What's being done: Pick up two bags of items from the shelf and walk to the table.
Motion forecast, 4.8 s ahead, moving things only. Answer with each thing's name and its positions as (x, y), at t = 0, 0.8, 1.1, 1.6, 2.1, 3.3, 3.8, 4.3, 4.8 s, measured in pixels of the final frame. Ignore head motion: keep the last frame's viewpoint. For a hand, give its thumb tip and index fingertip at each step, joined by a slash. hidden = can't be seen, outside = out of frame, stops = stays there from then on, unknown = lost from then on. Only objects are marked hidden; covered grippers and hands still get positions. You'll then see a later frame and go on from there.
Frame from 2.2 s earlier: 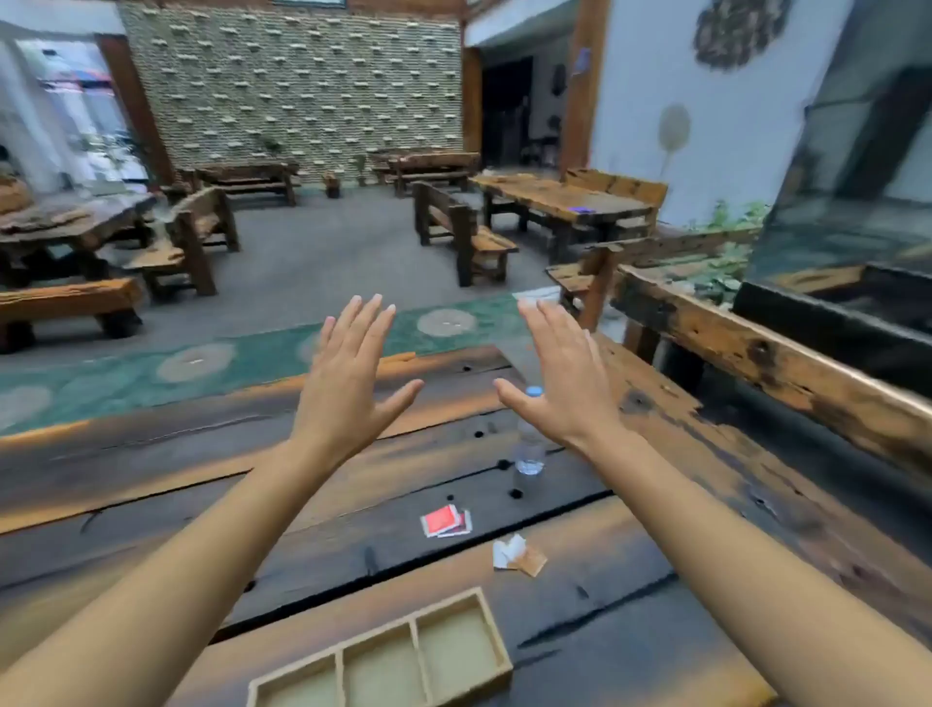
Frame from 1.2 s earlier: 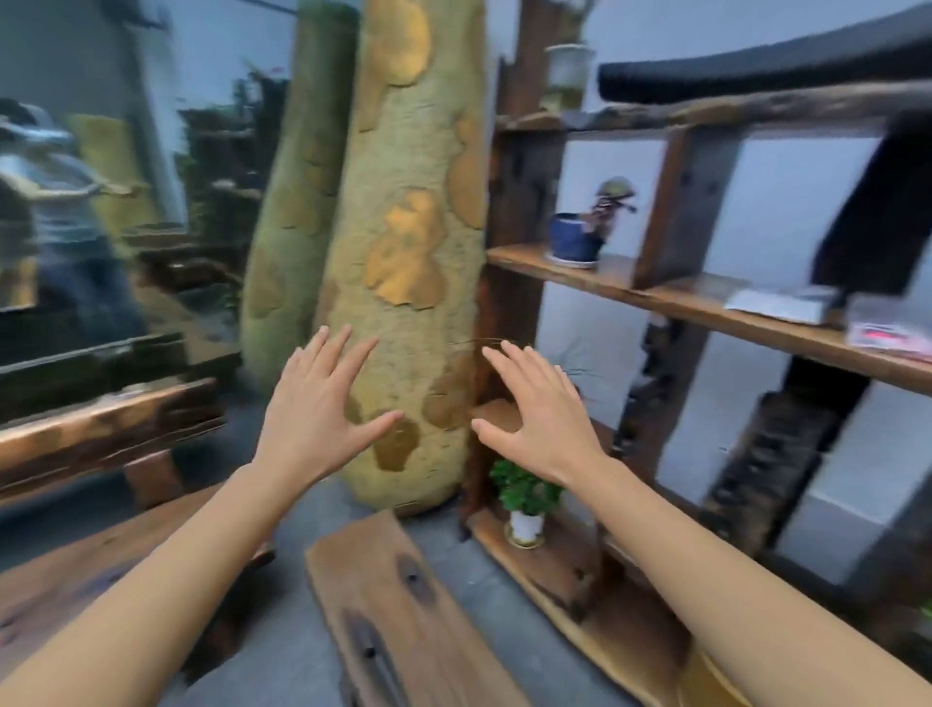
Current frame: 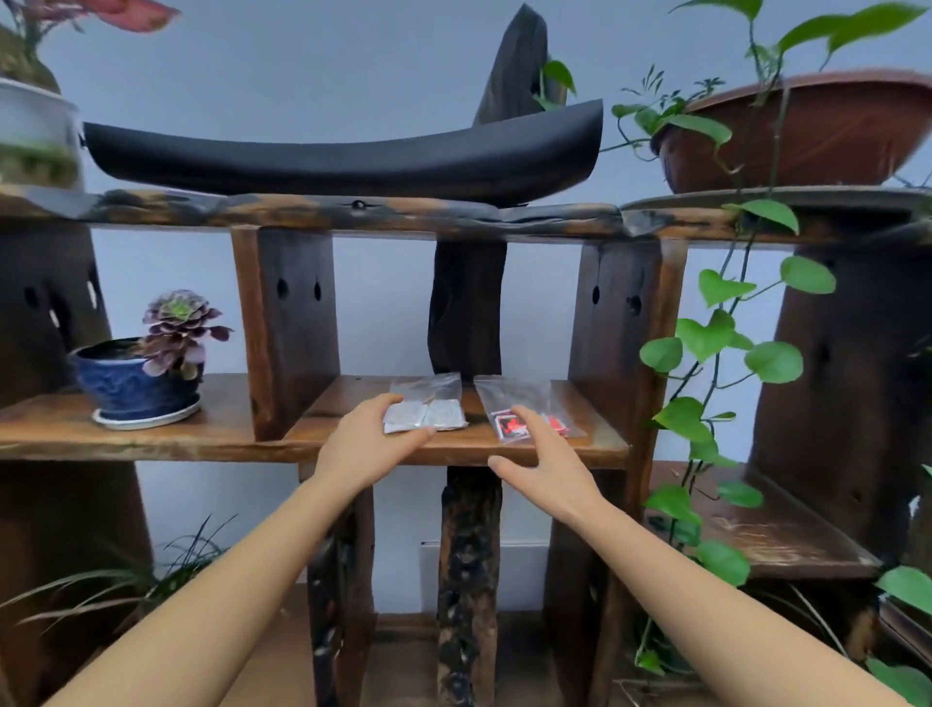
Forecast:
clear zip bag for red packets: (524, 410) (516, 411) (514, 409) (508, 404) (438, 454) hidden hidden hidden hidden
clear zip bag for white packets: (425, 405) (433, 402) (435, 398) (427, 398) (340, 464) hidden hidden hidden hidden
bunch of red packets: (527, 426) (516, 428) (515, 422) (507, 426) (439, 484) hidden hidden hidden hidden
bunch of white and brown packets: (425, 417) (438, 415) (440, 412) (431, 417) (343, 489) hidden hidden hidden hidden
left hand: (433, 426)/(402, 393) (434, 406)/(394, 409) (440, 406)/(405, 382) (439, 414)/(399, 393) (350, 490)/(310, 463) unknown
right hand: (489, 457)/(512, 404) (522, 413)/(546, 421) (522, 409)/(533, 398) (509, 415)/(512, 410) (438, 473)/(439, 463) unknown

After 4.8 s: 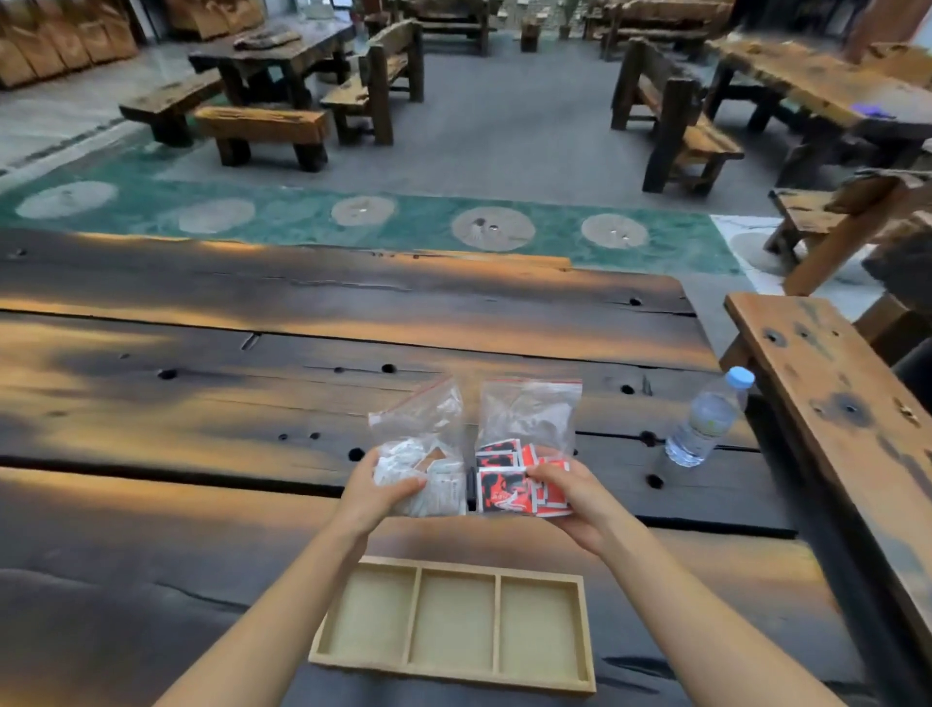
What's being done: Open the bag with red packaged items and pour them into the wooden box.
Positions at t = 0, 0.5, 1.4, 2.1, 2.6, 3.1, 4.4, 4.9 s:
clear zip bag for red packets: (526, 449) (482, 476) (479, 478) (481, 482) (486, 480) (485, 514) (486, 512) (505, 467)
clear zip bag for white packets: (421, 450) (411, 464) (397, 471) stops
bunch of red packets: (521, 480) (479, 507) (484, 504) (485, 507) (482, 497) (487, 526) (488, 534) (485, 496)
bunch of white and brown packets: (422, 475) (410, 490) (388, 495) stops
left hand: (427, 484)/(409, 456) (407, 491)/(403, 474) (437, 469)/(443, 461) (464, 452)/(466, 459) (476, 437)/(476, 458) (473, 477)/(476, 499) (449, 492)/(427, 512) (494, 415)/(516, 416)
right hand: (526, 476)/(521, 453) (480, 503)/(480, 490) (491, 432)/(486, 428) (477, 427)/(472, 430) (482, 447)/(491, 451) (485, 495)/(485, 499) (533, 473)/(534, 474) (548, 492)/(523, 497)

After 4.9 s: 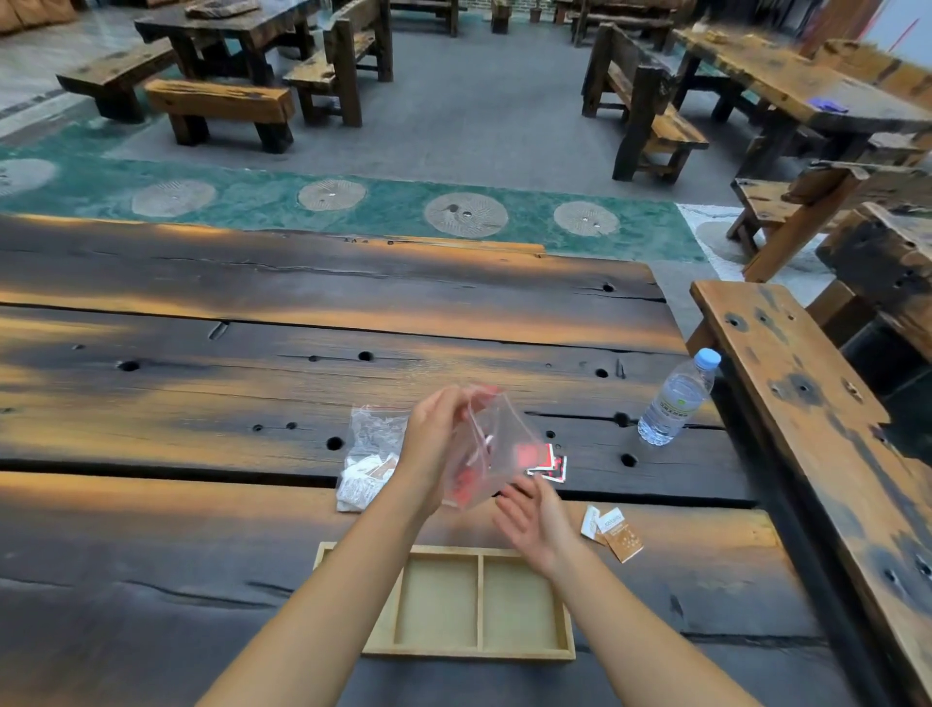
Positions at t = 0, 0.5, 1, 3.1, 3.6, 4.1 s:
clear zip bag for red packets: (488, 449) (494, 469) (548, 614) (476, 590) (479, 590) (502, 565)
bunch of red packets: (469, 478) (537, 501) (604, 612) (433, 588) (438, 595) (438, 595)
left hand: (478, 397)/(499, 398) (427, 420)/(458, 410) (534, 600)/(545, 584) unknown
right hand: (529, 472)/(505, 478) (557, 483)/(516, 489) (612, 596)/(585, 594) (525, 546)/(494, 547) (511, 543)/(482, 555) (551, 517)/(528, 526)

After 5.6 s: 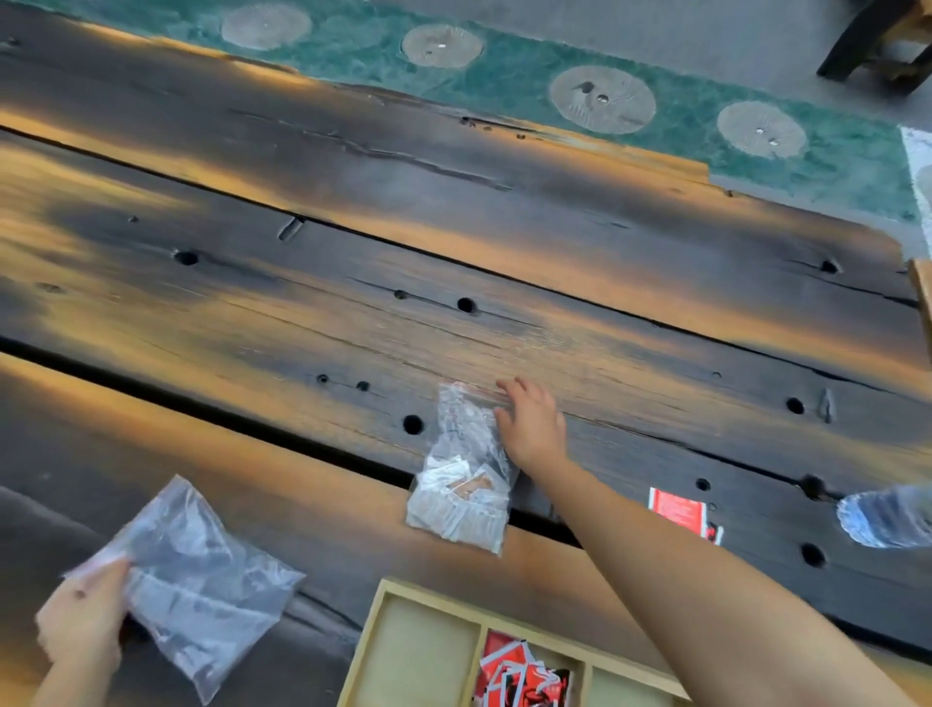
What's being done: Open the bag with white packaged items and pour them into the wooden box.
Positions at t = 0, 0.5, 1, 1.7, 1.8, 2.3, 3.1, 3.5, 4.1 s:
clear zip bag for red packets: hidden (203, 608) (182, 617) stops
clear zip bag for white packets: (465, 469) (466, 473) (491, 546) (644, 696) (667, 682) outside outside outside outside
bunch of white and brown packets: (460, 503) (459, 504) (484, 560) (616, 686) (609, 677) outside outside outside outside
right hand: (503, 405)/(501, 379) (498, 400)/(493, 405) (493, 485)/(503, 505) (682, 594)/(677, 604) (755, 596)/(758, 610) (891, 691)/(845, 692) outside outside outside

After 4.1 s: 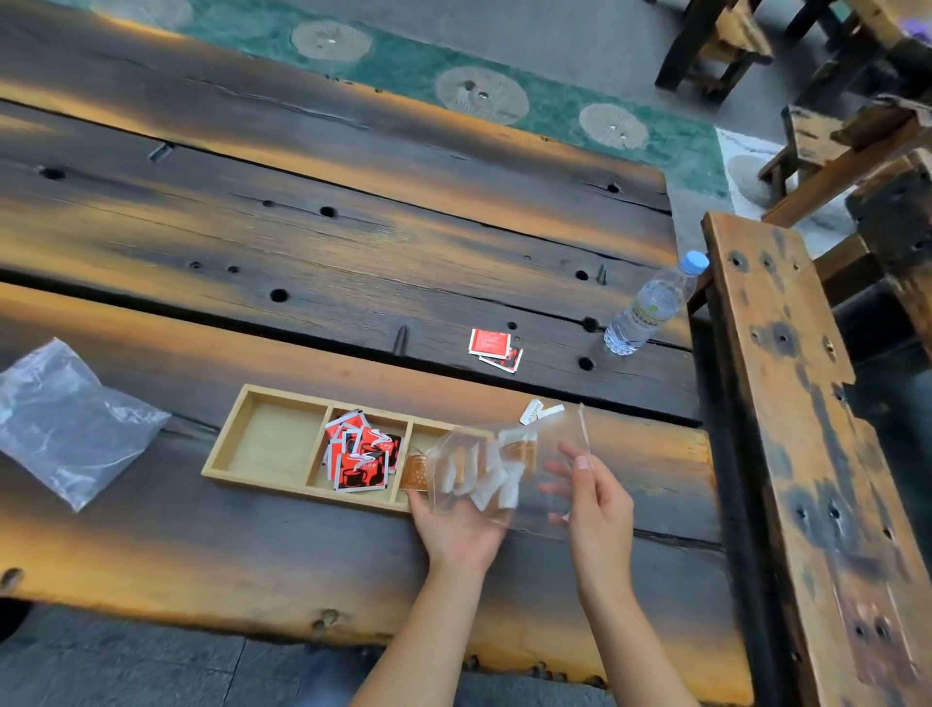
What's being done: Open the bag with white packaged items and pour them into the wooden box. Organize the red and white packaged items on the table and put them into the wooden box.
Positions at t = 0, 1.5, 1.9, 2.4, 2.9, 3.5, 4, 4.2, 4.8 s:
clear zip bag for white packets: (507, 469) (465, 416) (266, 450) (120, 454) (137, 456) (73, 441) stops
bunch of white and brown packets: (478, 469) (439, 466) stops
left hand: (424, 474)/(476, 449) (365, 384)/(392, 383) (128, 378)/(150, 389) outside outside (386, 362)/(393, 360) (479, 357)/(483, 340) (482, 353)/(490, 328) (494, 345)/(494, 335)
right hand: (582, 459)/(555, 445) (514, 451)/(507, 460) (278, 507)/(284, 504) (101, 467)/(110, 456) (116, 446)/(144, 442) (373, 398)/(370, 393) (523, 374)/(525, 367) (511, 361)/(526, 343) (502, 363)/(516, 352)

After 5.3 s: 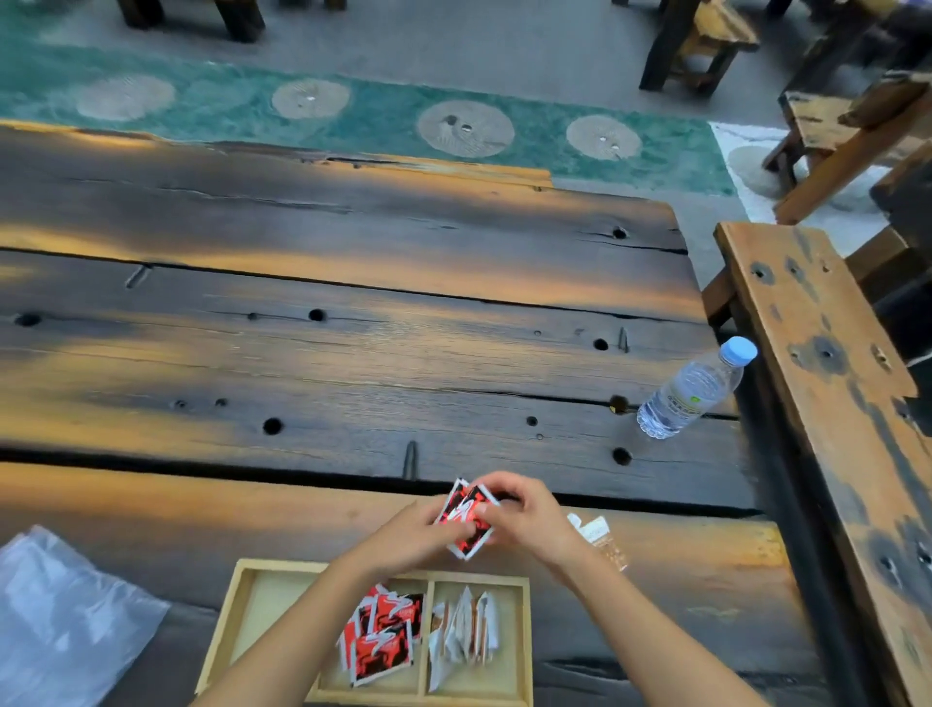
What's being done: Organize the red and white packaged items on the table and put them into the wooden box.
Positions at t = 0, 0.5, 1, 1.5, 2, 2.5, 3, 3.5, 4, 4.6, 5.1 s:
small stack of red packets: (466, 518) (375, 614) (385, 615) (363, 604) (363, 604) (363, 604) (363, 604) (363, 604) (363, 604) (363, 604) hidden
brown and white packet: (604, 542) (604, 542) (604, 542) (598, 546) (595, 546) (606, 589) (528, 655) (498, 640) (496, 655) (496, 655) hidden
brown and white packet: (575, 523) (575, 523) (575, 523) (572, 537) (576, 539) (551, 516) (482, 634) (474, 634) (478, 640) (474, 644) hidden
left hand: (471, 527)/(480, 526) (377, 632)/(373, 625) (370, 634)/(371, 606) (556, 538)/(563, 520) (581, 534)/(585, 507) (551, 524)/(546, 530) (484, 668)/(460, 669) (472, 658)/(457, 661) (447, 653)/(447, 649) (454, 668)/(454, 653) outside
right hand: (474, 513)/(470, 495) (368, 630)/(371, 607) (380, 628)/(385, 593) (608, 558)/(610, 546) (590, 547)/(607, 527) (609, 578)/(611, 579) (521, 641)/(518, 619) (499, 628)/(503, 618) (523, 623)/(520, 626) (509, 610)/(501, 613) (283, 641)/(268, 637)

